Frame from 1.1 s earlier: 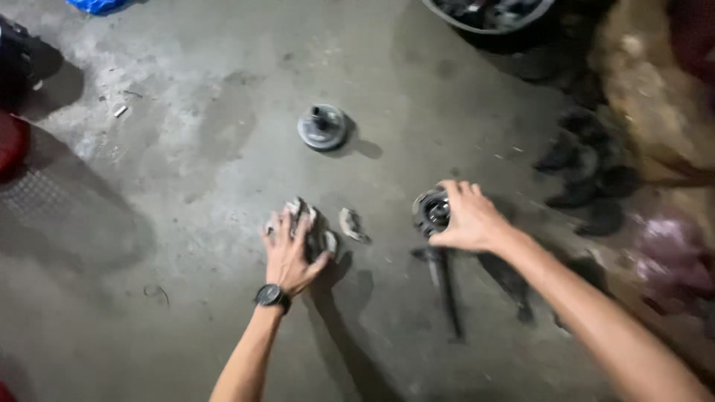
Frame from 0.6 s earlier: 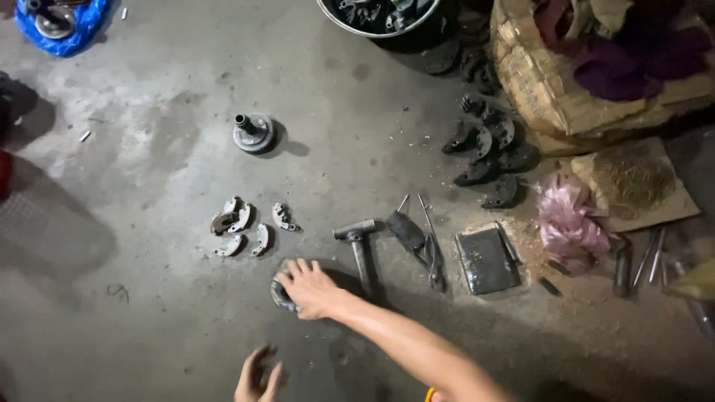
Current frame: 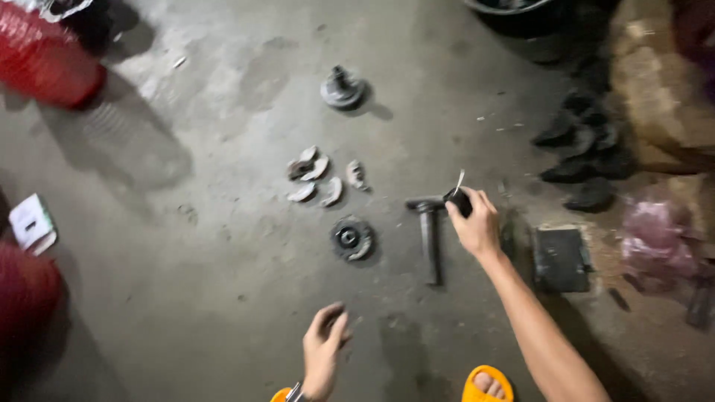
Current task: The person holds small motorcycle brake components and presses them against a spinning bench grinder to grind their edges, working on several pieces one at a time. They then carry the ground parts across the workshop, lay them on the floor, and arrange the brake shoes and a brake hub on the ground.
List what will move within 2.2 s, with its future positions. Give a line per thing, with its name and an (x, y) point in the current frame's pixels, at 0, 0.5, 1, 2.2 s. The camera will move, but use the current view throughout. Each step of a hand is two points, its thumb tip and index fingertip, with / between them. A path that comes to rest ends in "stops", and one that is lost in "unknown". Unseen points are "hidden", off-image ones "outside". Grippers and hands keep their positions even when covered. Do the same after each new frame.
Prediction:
black-handled screwdriver: (459, 199) (409, 264) (405, 237) (379, 247)
left hand: (341, 316)/(341, 307) (356, 289)/(352, 277) (372, 260)/(358, 209) (362, 277)/(344, 230)
right hand: (447, 210)/(461, 195) (421, 262)/(427, 253) (415, 242)/(421, 236) (390, 251)/(392, 233)

